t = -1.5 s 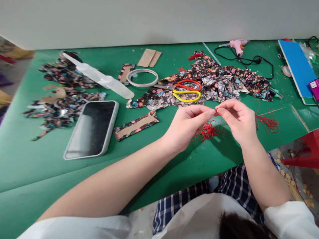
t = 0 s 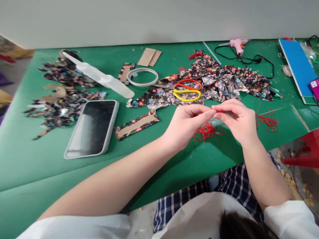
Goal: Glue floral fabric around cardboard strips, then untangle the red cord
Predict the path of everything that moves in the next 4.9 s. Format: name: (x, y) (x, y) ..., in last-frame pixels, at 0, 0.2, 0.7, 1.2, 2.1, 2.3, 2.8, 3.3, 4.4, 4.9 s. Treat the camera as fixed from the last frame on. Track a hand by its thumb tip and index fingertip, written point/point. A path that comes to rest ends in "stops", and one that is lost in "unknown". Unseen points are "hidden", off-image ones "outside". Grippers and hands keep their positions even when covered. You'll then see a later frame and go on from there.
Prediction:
left hand: (218, 113)/(216, 119) (219, 113)/(217, 119) (216, 112)/(214, 117) (214, 113)/(215, 117) (213, 111)/(212, 115) (210, 110)/(210, 114) (213, 112)/(211, 117) (212, 112)/(212, 116) (215, 114)/(213, 119) (214, 114)/(214, 120)
right hand: (211, 116)/(209, 109) (215, 112)/(212, 114) (213, 116)/(211, 105) (213, 113)/(212, 111) (215, 111)/(214, 111) (216, 111)/(215, 109) (219, 110)/(215, 111) (217, 112)/(216, 112) (222, 108)/(217, 109) (221, 111)/(216, 113)

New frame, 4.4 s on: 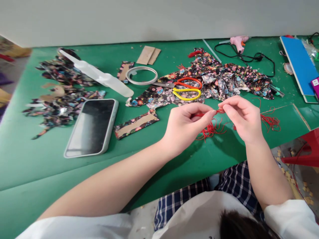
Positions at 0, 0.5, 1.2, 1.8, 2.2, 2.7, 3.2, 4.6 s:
bunch of red cords: (219, 112) (218, 112) (220, 112) (217, 110) (215, 115) (217, 112) (216, 117) (225, 115)
left hand: (215, 112)/(214, 117) (215, 113)/(215, 119) (216, 113)/(215, 117) (215, 109)/(214, 115) (217, 112)/(214, 117) (218, 113)/(210, 119) (223, 114)/(214, 120) (217, 131)/(215, 133)
right hand: (223, 107)/(218, 108) (221, 110)/(217, 112) (223, 109)/(220, 113) (215, 120)/(212, 102) (213, 114)/(214, 109) (212, 115)/(210, 107) (215, 113)/(217, 111) (233, 97)/(231, 97)

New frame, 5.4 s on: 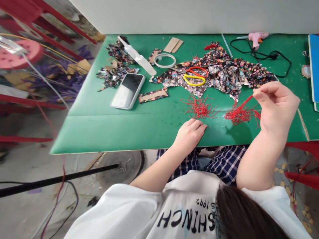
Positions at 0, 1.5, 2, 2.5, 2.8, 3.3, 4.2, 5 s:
bunch of red cords: (240, 112) (246, 107) (246, 107) (247, 107) (246, 108) (247, 107) (220, 105) (222, 108)
left hand: (205, 128)/(206, 130) (213, 118)/(212, 119) (213, 111)/(212, 114) (217, 114)/(216, 110) (215, 114)/(214, 118) (214, 112)/(214, 116) (219, 93)/(215, 98) (219, 94)/(218, 98)
right hand: (252, 92)/(256, 93) (261, 89)/(261, 92) (257, 89)/(262, 91) (256, 91)/(263, 90) (257, 89)/(261, 92) (257, 91)/(262, 92) (214, 97)/(217, 96) (214, 97)/(216, 96)

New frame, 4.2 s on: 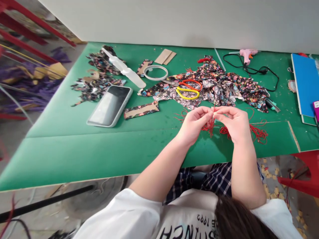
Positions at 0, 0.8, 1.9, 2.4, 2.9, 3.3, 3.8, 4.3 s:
left hand: (217, 113)/(212, 116) (217, 115)/(215, 117) (212, 116)/(211, 116) (213, 118)/(212, 119) (213, 118)/(213, 119) (214, 118)/(214, 119) (214, 118)/(212, 118) (214, 121)/(212, 120)

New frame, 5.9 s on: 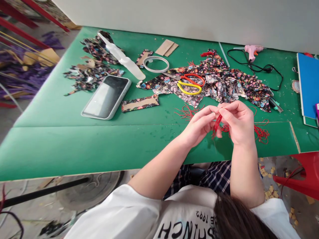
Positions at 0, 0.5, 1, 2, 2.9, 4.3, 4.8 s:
bunch of red cords: (218, 123) (224, 126) (218, 113) (222, 117) (232, 122) (240, 126) (240, 126)
left hand: (218, 115)/(221, 116) (219, 115)/(222, 117) (212, 115)/(217, 115) (216, 118)/(221, 117) (214, 123)/(214, 129) (206, 121)/(204, 123) (206, 128)/(206, 128)
right hand: (219, 110)/(224, 112) (219, 108)/(224, 112) (213, 116)/(215, 108) (213, 115)/(220, 113) (238, 104)/(242, 109) (254, 103)/(253, 109) (254, 104)/(253, 109)

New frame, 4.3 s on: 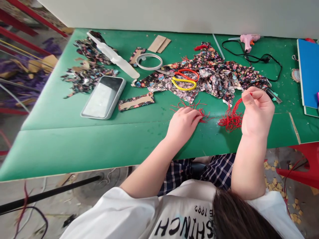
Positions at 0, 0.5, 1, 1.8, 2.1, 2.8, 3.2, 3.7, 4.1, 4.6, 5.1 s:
bunch of red cords: (231, 118) (232, 117) (232, 117) (232, 117) (232, 117) (233, 117) (234, 118) (234, 117) (225, 119) (222, 117) (221, 116)
single red cord: hidden hidden hidden hidden hidden hidden hidden (202, 116) (207, 106) (211, 105) (211, 105)
left hand: (201, 116)/(200, 118) (202, 122)/(202, 123) (199, 118)/(200, 119) (202, 122)/(199, 124) (202, 120)/(201, 122) (209, 118)/(207, 120) (209, 120)/(205, 123) (206, 114)/(205, 117) (211, 102)/(205, 106) (212, 104)/(209, 107) (214, 101)/(210, 105)
right hand: (244, 92)/(245, 100) (244, 93)/(245, 99) (244, 93)/(246, 100) (244, 94)/(245, 100) (244, 93)/(246, 99) (245, 93)/(244, 100) (246, 93)/(246, 100) (246, 93)/(244, 100) (216, 99)/(220, 103) (213, 99)/(218, 103) (215, 98)/(221, 101)

